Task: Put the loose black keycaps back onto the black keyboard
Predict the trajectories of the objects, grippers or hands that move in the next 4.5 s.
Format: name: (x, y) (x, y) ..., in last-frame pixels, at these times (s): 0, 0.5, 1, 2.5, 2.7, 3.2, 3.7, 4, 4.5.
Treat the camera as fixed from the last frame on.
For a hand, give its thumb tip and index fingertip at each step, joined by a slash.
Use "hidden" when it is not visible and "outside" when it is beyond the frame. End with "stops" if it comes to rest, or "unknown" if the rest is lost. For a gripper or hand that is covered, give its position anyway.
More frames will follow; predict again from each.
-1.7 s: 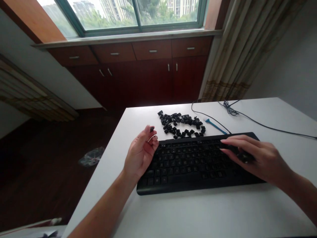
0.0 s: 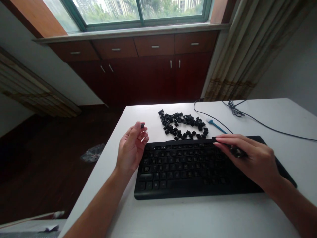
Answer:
black handheld keycap tool: (238, 152) (238, 151) (213, 171) (213, 170) (214, 169) (222, 145) (199, 144) (190, 151) (209, 152)
black keycap: (143, 125) (143, 125) (143, 125) (144, 126) (143, 126) (162, 133) (163, 139) (168, 143) (181, 148)
black keycap: (214, 139) (215, 138) (197, 158) (197, 159) hidden hidden hidden hidden hidden
left hand: (139, 124)/(143, 124) (138, 124)/(143, 124) (139, 124)/(143, 125) (139, 125)/(145, 125) (139, 125)/(145, 125) (157, 136)/(162, 129) (159, 138)/(164, 134) (163, 143)/(168, 137) (169, 148)/(175, 144)
right hand: (220, 149)/(217, 142) (220, 147)/(217, 143) (209, 164)/(196, 159) (217, 164)/(198, 161) (211, 164)/(199, 161) (192, 137)/(208, 160) (181, 143)/(186, 147) (175, 151)/(170, 141) (187, 156)/(180, 146)

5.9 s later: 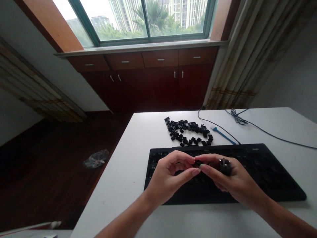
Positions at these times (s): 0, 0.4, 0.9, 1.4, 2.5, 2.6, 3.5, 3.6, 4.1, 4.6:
black handheld keycap tool: (225, 167) (224, 174) (224, 175) (226, 177) (221, 174) (221, 174) (279, 209) (288, 210) (278, 202) (291, 205)
black keycap: (197, 164) (197, 168) (198, 172) (199, 175) (197, 174) (197, 174) (246, 184) (258, 184) stops
left hand: (197, 175)/(195, 164) (198, 176)/(193, 167) (199, 182)/(193, 169) (199, 184)/(193, 170) (200, 182)/(202, 171) (199, 181)/(199, 171) (199, 189)/(212, 186) (197, 186)/(209, 186) (196, 184)/(203, 187) (197, 184)/(202, 187)
right hand: (201, 167)/(194, 159) (203, 168)/(191, 164) (203, 169)/(193, 167) (206, 173)/(195, 171) (201, 171)/(203, 174) (202, 169)/(202, 173) (248, 195)/(243, 179) (262, 194)/(256, 179) (263, 193)/(252, 178) (278, 195)/(258, 181)

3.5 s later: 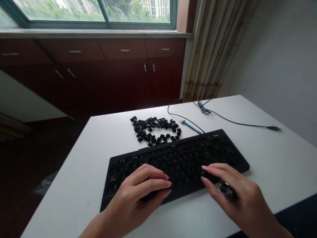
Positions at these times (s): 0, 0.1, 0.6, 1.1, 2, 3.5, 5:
black handheld keycap tool: (227, 190) (236, 187) (231, 180) (239, 180) (250, 172) (177, 129) (218, 133)
black keycap: (205, 174) (216, 169) (215, 169) (216, 169) hidden hidden hidden
left hand: (162, 192)/(172, 187) (160, 190)/(169, 188) (159, 188)/(164, 189) (159, 188)/(163, 190) (159, 187)/(163, 190) (167, 139)/(168, 137) (172, 132)/(172, 132)
right hand: (206, 183)/(202, 170) (218, 178)/(214, 165) (221, 176)/(213, 164) (231, 174)/(216, 167) (231, 171)/(229, 171) (173, 133)/(176, 129) (211, 118)/(203, 123)

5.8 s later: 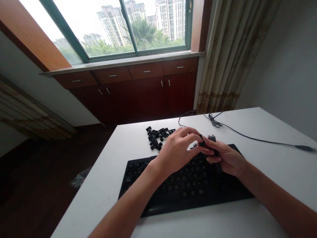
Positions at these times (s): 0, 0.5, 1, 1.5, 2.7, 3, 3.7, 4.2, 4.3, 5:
black handheld keycap tool: (214, 152) (215, 152) (214, 149) (215, 154) (205, 186) stops
black keycap: (202, 143) (198, 143) (190, 138) (185, 174) (177, 176) (178, 178) (178, 178) (176, 178) (175, 178) (179, 176)
black keycap: (201, 137) (200, 136) (200, 138) (196, 153) (184, 181) (186, 183) (185, 182) (184, 182) (184, 182) (184, 180)
left hand: (204, 147)/(204, 141) (199, 147)/(200, 141) (189, 134)/(196, 137) (182, 171)/(186, 167) (174, 170)/(179, 169) (174, 173)/(179, 168) (175, 174)/(180, 169) (173, 171)/(178, 168) (172, 170)/(178, 170) (176, 174)/(182, 170)
right hand: (204, 139)/(200, 143) (204, 137)/(201, 141) (202, 140)/(200, 139) (196, 157)/(197, 153) (189, 185)/(184, 179) (190, 189)/(184, 180) (189, 188)/(183, 180) (189, 186)/(185, 181) stops

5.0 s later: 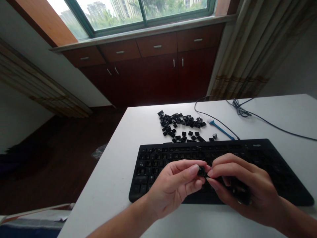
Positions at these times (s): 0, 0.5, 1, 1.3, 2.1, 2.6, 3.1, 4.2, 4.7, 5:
black handheld keycap tool: (240, 192) (240, 190) (238, 186) (240, 194) (243, 198) (244, 202) (242, 198) (283, 147) (271, 138) (275, 139)
black keycap: (202, 172) (203, 174) (202, 173) (199, 172) (199, 174) (199, 174) (197, 171) (193, 158) (209, 170) (213, 164)
black keycap: (209, 177) (210, 177) (209, 178) (205, 178) (208, 180) hidden hidden (250, 130) (256, 123) (260, 123)
left hand: (197, 168)/(205, 164) (198, 167)/(200, 167) (203, 178)/(205, 166) (197, 173)/(200, 164) (194, 172)/(203, 164) (194, 172)/(203, 163) (193, 169)/(200, 162) (192, 162)/(192, 151) (207, 177)/(210, 166) (215, 170)/(217, 162)
right hand: (215, 183)/(212, 178) (213, 182)/(212, 177) (211, 183)/(213, 177) (214, 183)/(213, 180) (216, 184)/(212, 179) (219, 183)/(208, 180) (217, 181)/(208, 177) (245, 135)/(242, 128) (258, 121)/(253, 123) (264, 121)/(257, 123)

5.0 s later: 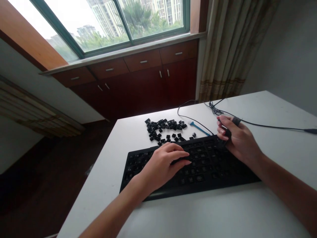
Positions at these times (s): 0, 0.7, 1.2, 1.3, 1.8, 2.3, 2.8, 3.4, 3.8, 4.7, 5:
black handheld keycap tool: (230, 130) (229, 131) (227, 132) (227, 132) (227, 132) (226, 134) (220, 145) (210, 161) (215, 156) (224, 142) (213, 131)
black keycap: (188, 159) (182, 159) (195, 157) (196, 156) (198, 157) (198, 158) hidden hidden hidden hidden hidden
black keycap: (219, 119) (219, 119) (216, 120) (216, 121) (217, 121) (211, 126) (201, 140) (142, 140) (141, 142) (141, 142) (143, 146)
left hand: (189, 163)/(192, 156) (182, 163)/(184, 163) (197, 160)/(199, 157) (198, 160)/(200, 155) (199, 159)/(201, 157) (198, 160)/(202, 159) (203, 148)/(210, 134) (147, 142)/(147, 137) (145, 143)/(145, 140) (145, 145)/(146, 140) (145, 149)/(147, 141)
right hand: (221, 117)/(218, 119) (220, 118)/(218, 119) (217, 120)/(216, 120) (217, 120)/(216, 121) (218, 119)/(217, 121) (214, 124)/(210, 123) (203, 141)/(199, 141) (204, 160)/(193, 158) (204, 159)/(197, 155) (205, 145)/(212, 153) (194, 127)/(213, 147)

